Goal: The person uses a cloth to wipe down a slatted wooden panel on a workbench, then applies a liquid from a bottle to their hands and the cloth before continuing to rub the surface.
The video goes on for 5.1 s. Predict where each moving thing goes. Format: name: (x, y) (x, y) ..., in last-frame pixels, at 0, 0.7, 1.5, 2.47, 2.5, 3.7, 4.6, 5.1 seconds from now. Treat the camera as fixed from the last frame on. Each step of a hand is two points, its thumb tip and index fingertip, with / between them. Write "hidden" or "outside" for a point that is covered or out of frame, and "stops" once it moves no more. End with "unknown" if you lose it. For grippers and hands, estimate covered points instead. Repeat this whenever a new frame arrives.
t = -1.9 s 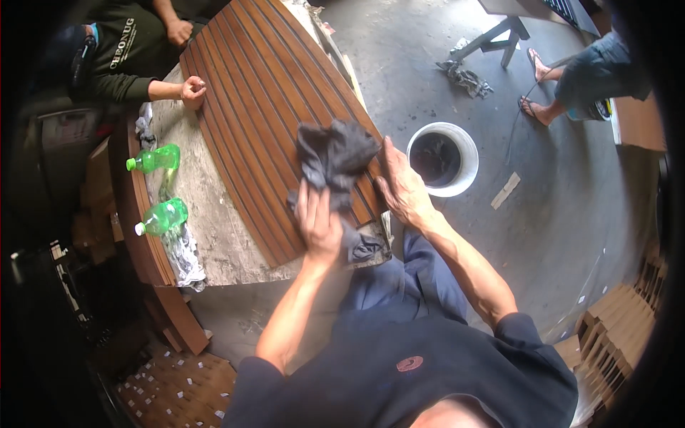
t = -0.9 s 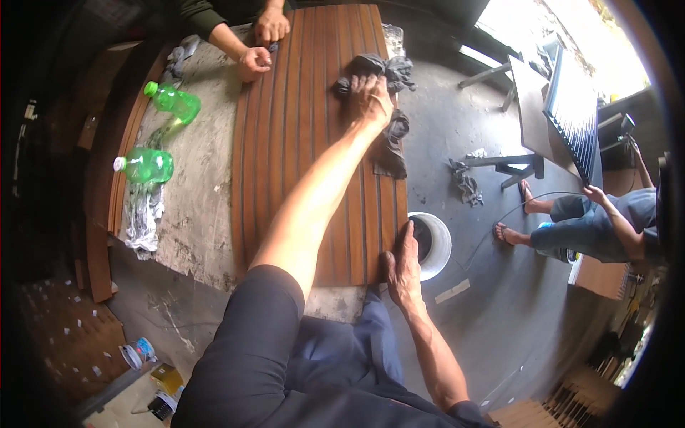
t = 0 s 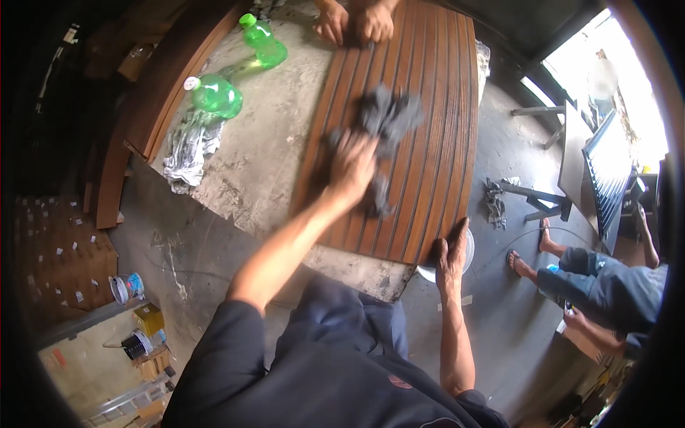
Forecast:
dark grey cloth: (383, 123) (335, 152) (365, 210) (421, 89) (427, 93) (466, 252) (420, 249) (443, 166)
left hand: (369, 155)/(371, 135) (326, 190)/(328, 168) (349, 245)/(362, 226) (422, 89)/(421, 78) (427, 104)/(429, 92) (454, 256)/(469, 253) (332, 227)/(332, 201) (320, 212)/(319, 189)
right hand: (439, 241)/(465, 218) (440, 237)/(466, 215) (432, 236)/(461, 216) (423, 232)/(442, 208) (430, 233)/(446, 210) (466, 255)/(460, 237) (415, 259)/(444, 234) (425, 187)/(440, 166)

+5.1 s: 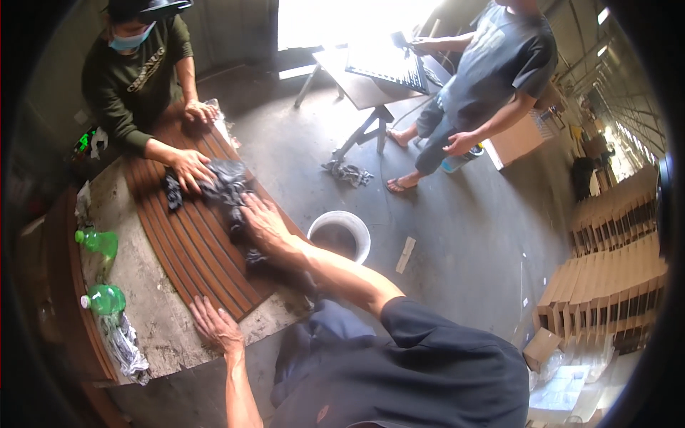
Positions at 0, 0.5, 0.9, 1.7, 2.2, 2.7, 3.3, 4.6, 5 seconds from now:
dark grey cloth: (242, 209) (267, 223) (258, 244) (253, 209) (229, 254) (231, 289) (213, 324) (202, 305) (201, 273)
left hand: (217, 312)/(202, 300) (215, 306)/(199, 300) (209, 319)/(191, 316) (208, 315)/(191, 312) (210, 316)/(191, 314) (226, 339)/(206, 335) (232, 340)/(212, 337) (206, 332)/(193, 328) (204, 326)/(192, 321)
right hand: (247, 231)/(240, 210) (249, 219)/(239, 209) (276, 247)/(257, 235) (251, 193)/(239, 179) (231, 247)/(213, 239) (250, 290)/(230, 287) (225, 311)/(206, 315) (221, 300)/(201, 296) (206, 262)/(187, 255)

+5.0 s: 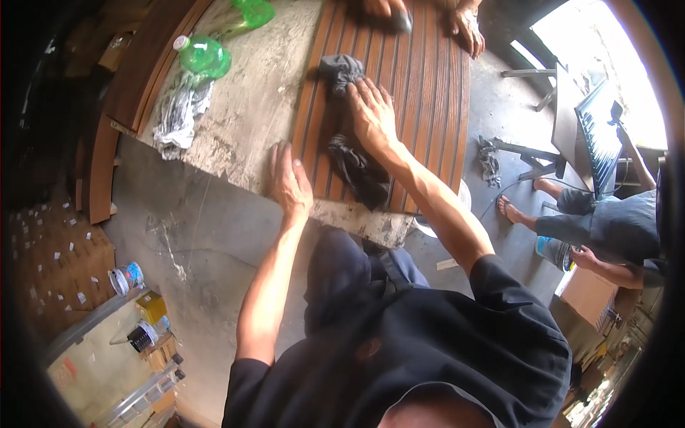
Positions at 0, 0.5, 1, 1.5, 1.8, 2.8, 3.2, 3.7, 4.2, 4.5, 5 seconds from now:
dark grey cloth: (345, 118) (323, 128) (315, 136) (400, 108) (381, 176) (440, 94) (427, 162) (426, 182) (388, 160) (389, 128) (371, 164)
left hand: (296, 161)/(286, 145) (288, 160)/(274, 144) (285, 160)/(275, 146) (304, 157)/(291, 141) (292, 166)/(279, 150) (296, 162)/(284, 145) (281, 167)/(274, 154) (282, 188)/(278, 172) (283, 187)/(277, 169) (290, 186)/(282, 167) (291, 186)/(283, 167)
right hand: (360, 115)/(350, 92) (333, 117)/(322, 96) (324, 130)/(310, 110) (419, 96)/(415, 77) (403, 200)/(393, 178) (453, 89)/(456, 72) (440, 169)/(442, 149) (440, 190)/(440, 168) (405, 171)/(404, 146) (398, 137)/(396, 112) (386, 179)/(380, 154)

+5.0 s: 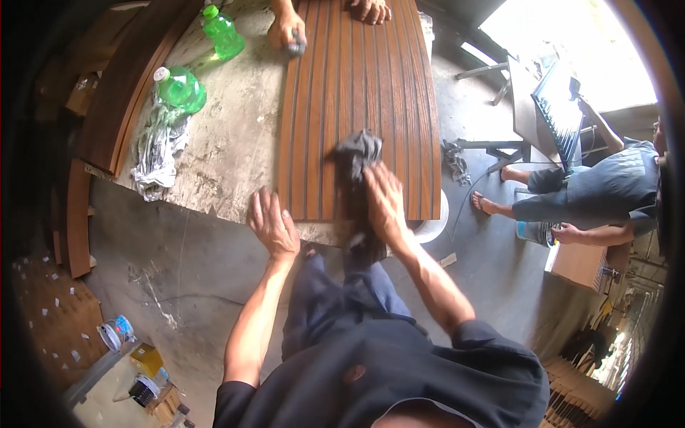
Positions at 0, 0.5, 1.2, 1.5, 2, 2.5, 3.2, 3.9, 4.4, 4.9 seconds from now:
dark grey cloth: (359, 177) (407, 70) (367, 178) (371, 88) (328, 154) (299, 186) (342, 178) (446, 203) (441, 229) (396, 202)
left hand: (283, 209)/(273, 191) (288, 204)/(278, 187) (286, 209)/(275, 192) (290, 204)/(279, 186) (290, 209)/(277, 193) (289, 210)/(276, 192) (284, 209)/(272, 192) (291, 193)/(286, 168) (340, 162)/(346, 134) unknown
right hand: (374, 189)/(367, 165) (417, 79)/(420, 59) (364, 194)/(358, 171) (355, 92)/(358, 75) (338, 147)/(321, 135) (304, 190)/(285, 180) (353, 187)/(341, 168) (457, 192)/(459, 182) (461, 229)/(465, 230) (401, 205)/(423, 219)

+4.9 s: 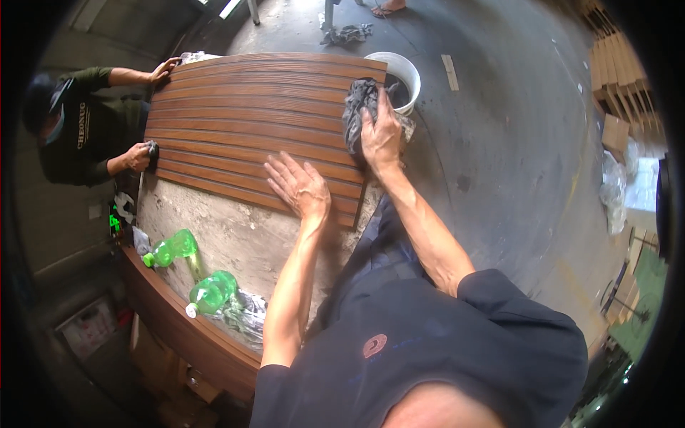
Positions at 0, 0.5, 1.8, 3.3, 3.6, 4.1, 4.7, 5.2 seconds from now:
dark grey cloth: (360, 112) (353, 217) (347, 74) (356, 48) (354, 57) (253, 59) (365, 68) (223, 101)
right hand: (363, 108)/(383, 88) (365, 207)/(366, 186) (289, 69)/(292, 77) (369, 47)/(356, 43) (362, 60)/(342, 42) (252, 65)/(253, 69) (379, 74)/(353, 57) (233, 99)/(209, 88)

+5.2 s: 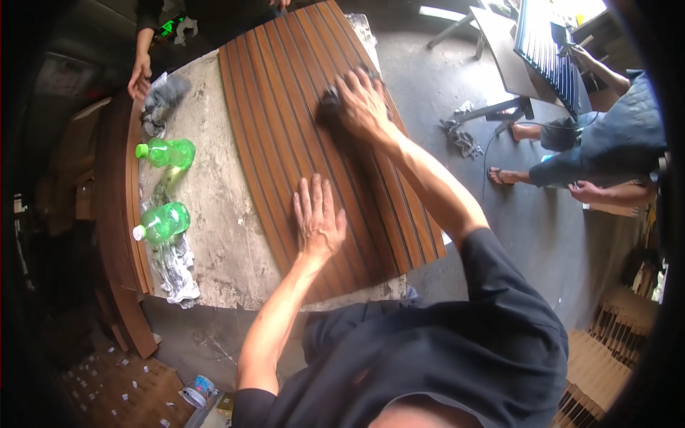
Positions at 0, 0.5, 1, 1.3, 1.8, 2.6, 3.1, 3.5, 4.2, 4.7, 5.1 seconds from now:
dark grey cloth: (335, 105) (400, 219) (335, 65) (392, 199) (336, 88) (291, 270) (254, 264) stops
green bottle with white cap: (164, 223) (164, 223) (164, 223) (164, 223) (164, 223) (164, 223) (164, 223) (164, 223) (164, 223) (175, 202) (205, 226)
stained white rag: (177, 275) (177, 275) (177, 275) (177, 275) (177, 275) (177, 275) (177, 275) (177, 275) (249, 268) (360, 304) (363, 302)
left hand: (339, 212)/(326, 181) (337, 212)/(323, 181) (342, 209)/(329, 179) (335, 208)/(320, 183) (293, 237)/(271, 221) (272, 252)/(268, 238) (184, 284)/(165, 273) (185, 272)/(174, 264) (171, 268)/(162, 248) (197, 210)/(175, 182) (214, 232)/(204, 204)
right hand: (343, 111)/(341, 79) (394, 235)/(388, 200) (342, 73)/(340, 49) (395, 210)/(388, 179) (337, 100)/(333, 78) (297, 277)/(275, 260) (254, 283)/(235, 259) (237, 295)/(218, 279) (252, 307)/(249, 300) (350, 324)/(358, 311) (365, 322)/(370, 303)

